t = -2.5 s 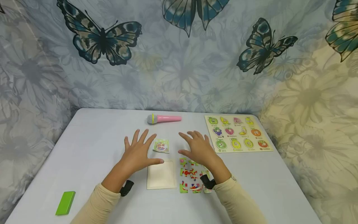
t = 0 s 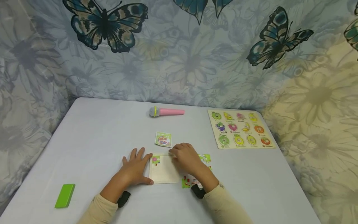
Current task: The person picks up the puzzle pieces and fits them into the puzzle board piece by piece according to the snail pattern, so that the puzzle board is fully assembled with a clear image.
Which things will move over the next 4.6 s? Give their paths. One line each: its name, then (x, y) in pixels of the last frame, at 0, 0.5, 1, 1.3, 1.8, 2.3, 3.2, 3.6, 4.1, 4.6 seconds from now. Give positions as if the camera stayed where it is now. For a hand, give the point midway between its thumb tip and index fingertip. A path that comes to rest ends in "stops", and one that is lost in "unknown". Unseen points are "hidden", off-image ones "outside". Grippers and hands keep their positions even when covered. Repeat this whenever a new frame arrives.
green edge puzzle piece with clouds: (195, 158) (195, 158) (195, 157) (182, 158) (162, 159) stops
green corner puzzle piece with clouds: (206, 159) (206, 159) (206, 159) (206, 159) (206, 159) (206, 159) (209, 157) (209, 159) (192, 157) (170, 161)
right hand: (176, 156) (202, 158) (202, 159) (188, 159) (169, 162) (169, 161) (212, 160) (213, 160) (198, 158) (176, 162)

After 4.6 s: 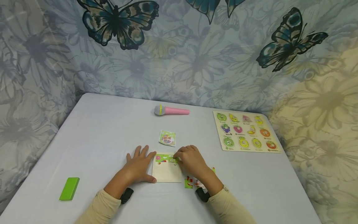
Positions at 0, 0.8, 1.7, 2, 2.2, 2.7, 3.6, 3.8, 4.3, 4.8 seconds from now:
green and red edge puzzle piece: hidden hidden (189, 167) (172, 165) (163, 166) (160, 166) stops
red and white center puzzle piece: (199, 169) (199, 169) (199, 169) (199, 169) (199, 169) (199, 169) (199, 169) (199, 170) (199, 170) (174, 168)
right hand: (181, 161) (187, 162) (193, 169) (177, 167) (169, 167) (166, 167) (200, 169) (204, 171) (205, 171) (180, 169)

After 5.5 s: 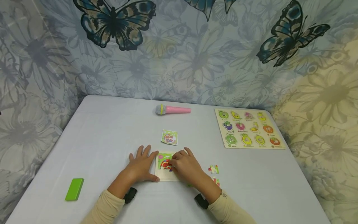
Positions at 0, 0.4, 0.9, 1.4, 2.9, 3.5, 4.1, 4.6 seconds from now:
green and white edge puzzle piece: (214, 169) (214, 169) (213, 169) (213, 169) (177, 165) stops
green corner puzzle piece with grass: (190, 182) (190, 182) (190, 182) (190, 182) (190, 182) (190, 181) (189, 182) (163, 175)
right hand: (177, 166) (176, 167) (205, 167) (220, 172) (182, 168) (195, 181) (196, 183) (170, 177)

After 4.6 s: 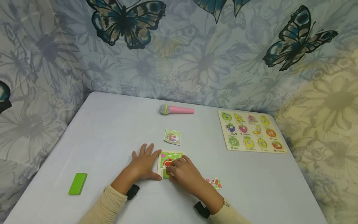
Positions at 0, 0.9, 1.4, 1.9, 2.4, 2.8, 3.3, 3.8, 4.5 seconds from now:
red and purple striped puzzle piece: (209, 182) (209, 182) (207, 183) (205, 184) (186, 177) (171, 174) stops
right hand: (174, 176) (171, 176) (201, 183) (212, 186) (194, 177) (178, 174) (177, 173) (201, 177) (216, 183)

